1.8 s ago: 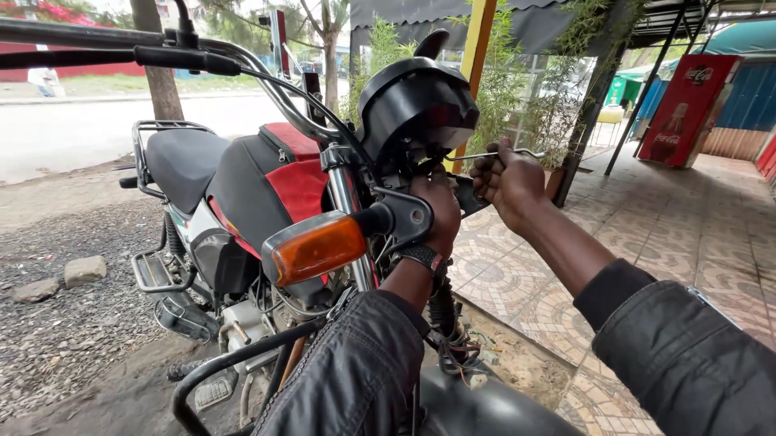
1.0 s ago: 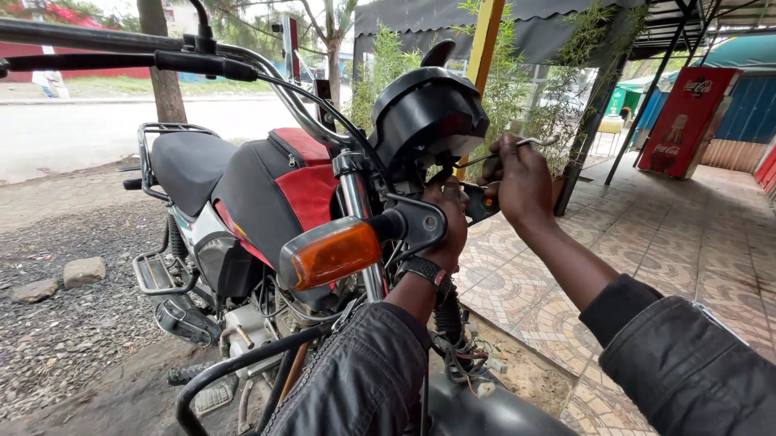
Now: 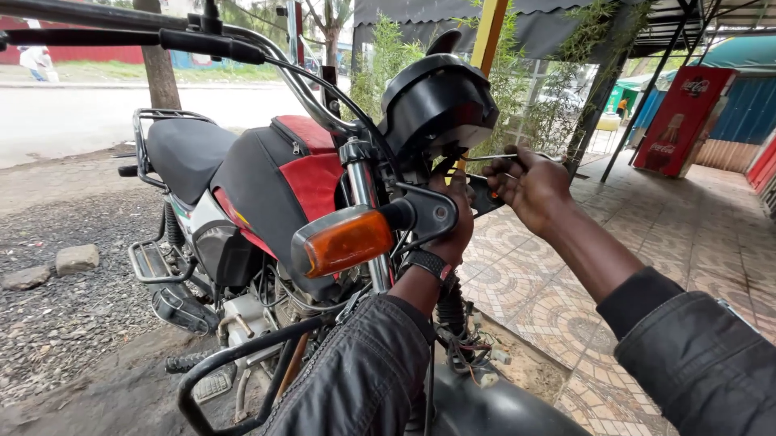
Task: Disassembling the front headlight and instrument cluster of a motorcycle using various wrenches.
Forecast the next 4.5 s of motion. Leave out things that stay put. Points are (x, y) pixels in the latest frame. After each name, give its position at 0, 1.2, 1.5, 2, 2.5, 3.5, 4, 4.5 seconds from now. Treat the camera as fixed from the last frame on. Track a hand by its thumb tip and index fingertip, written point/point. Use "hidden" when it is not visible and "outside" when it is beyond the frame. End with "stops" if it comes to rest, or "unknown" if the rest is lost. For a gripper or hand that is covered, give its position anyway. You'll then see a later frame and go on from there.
silver ring wrench: (500, 156) (506, 163) (503, 157) (542, 148) (482, 183) (483, 170) stops
left hand: (463, 173)/(461, 170) (459, 182)/(460, 184) (464, 185)/(464, 188) (460, 190)/(460, 189) (450, 195)/(450, 193) (447, 202)/(446, 196) stops
right hand: (525, 144)/(508, 151) (530, 153)/(510, 158) (531, 145)/(511, 151) (543, 140)/(527, 158) (451, 172)/(460, 167) (459, 175)/(460, 174) (462, 179)/(462, 176) (450, 174)/(451, 174)

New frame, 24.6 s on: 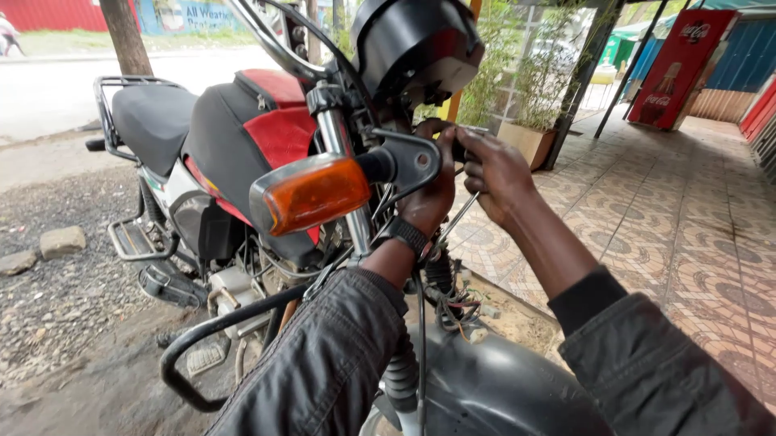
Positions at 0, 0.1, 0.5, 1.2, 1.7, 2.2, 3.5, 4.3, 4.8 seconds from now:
silver ring wrench: (461, 212) (462, 216) (479, 253) (480, 289) (470, 298) (468, 298) stops
small metal bolt: hidden hidden (469, 161) (467, 208) (461, 215) (459, 218) (467, 227) (463, 217) (459, 219)
left hand: (454, 134)/(451, 130) (453, 163)/(452, 143) (460, 158)/(462, 154) (456, 199)/(459, 200) (459, 213)/(454, 214) (454, 203)/(458, 207) (458, 222)/(464, 210) (469, 220)/(472, 207) (464, 226)/(467, 209)
right hand: (458, 128)/(461, 137) (460, 138)/(458, 142) (493, 183)/(472, 163) (481, 206)/(478, 197) (470, 214)/(462, 213) (467, 214)/(459, 213) (477, 221)/(477, 220) (470, 217)/(462, 207) (466, 217)/(456, 209)

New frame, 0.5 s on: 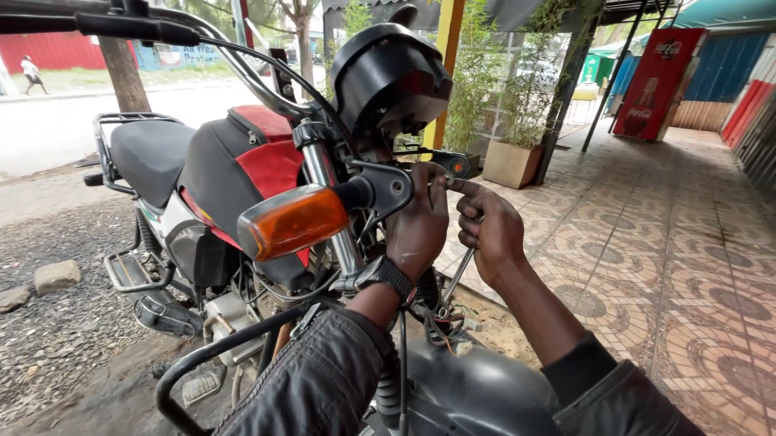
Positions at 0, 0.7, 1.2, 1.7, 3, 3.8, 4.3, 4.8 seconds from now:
silver ring wrench: (462, 266) (465, 302) (456, 310) (454, 310) (453, 307) (453, 304) (452, 306) (442, 322)
small metal bolt: (447, 182) (448, 225) (443, 232) (441, 235) (449, 242) (445, 233) (442, 236) hidden
left hand: (439, 179)/(441, 176) (437, 217)/(440, 217) (440, 230)/(437, 231) (434, 221)/(440, 225) (440, 239)/(445, 227) (450, 236)/(452, 223) (446, 242)/(448, 226) (464, 222)/(476, 207)
right hand: (470, 201)/(451, 183) (461, 223)/(458, 214) (452, 230)/(445, 230) (448, 230)/(442, 230) (458, 236)/(459, 236) (453, 233)/(445, 224) (448, 233)/(439, 226) (450, 251)/(455, 261)

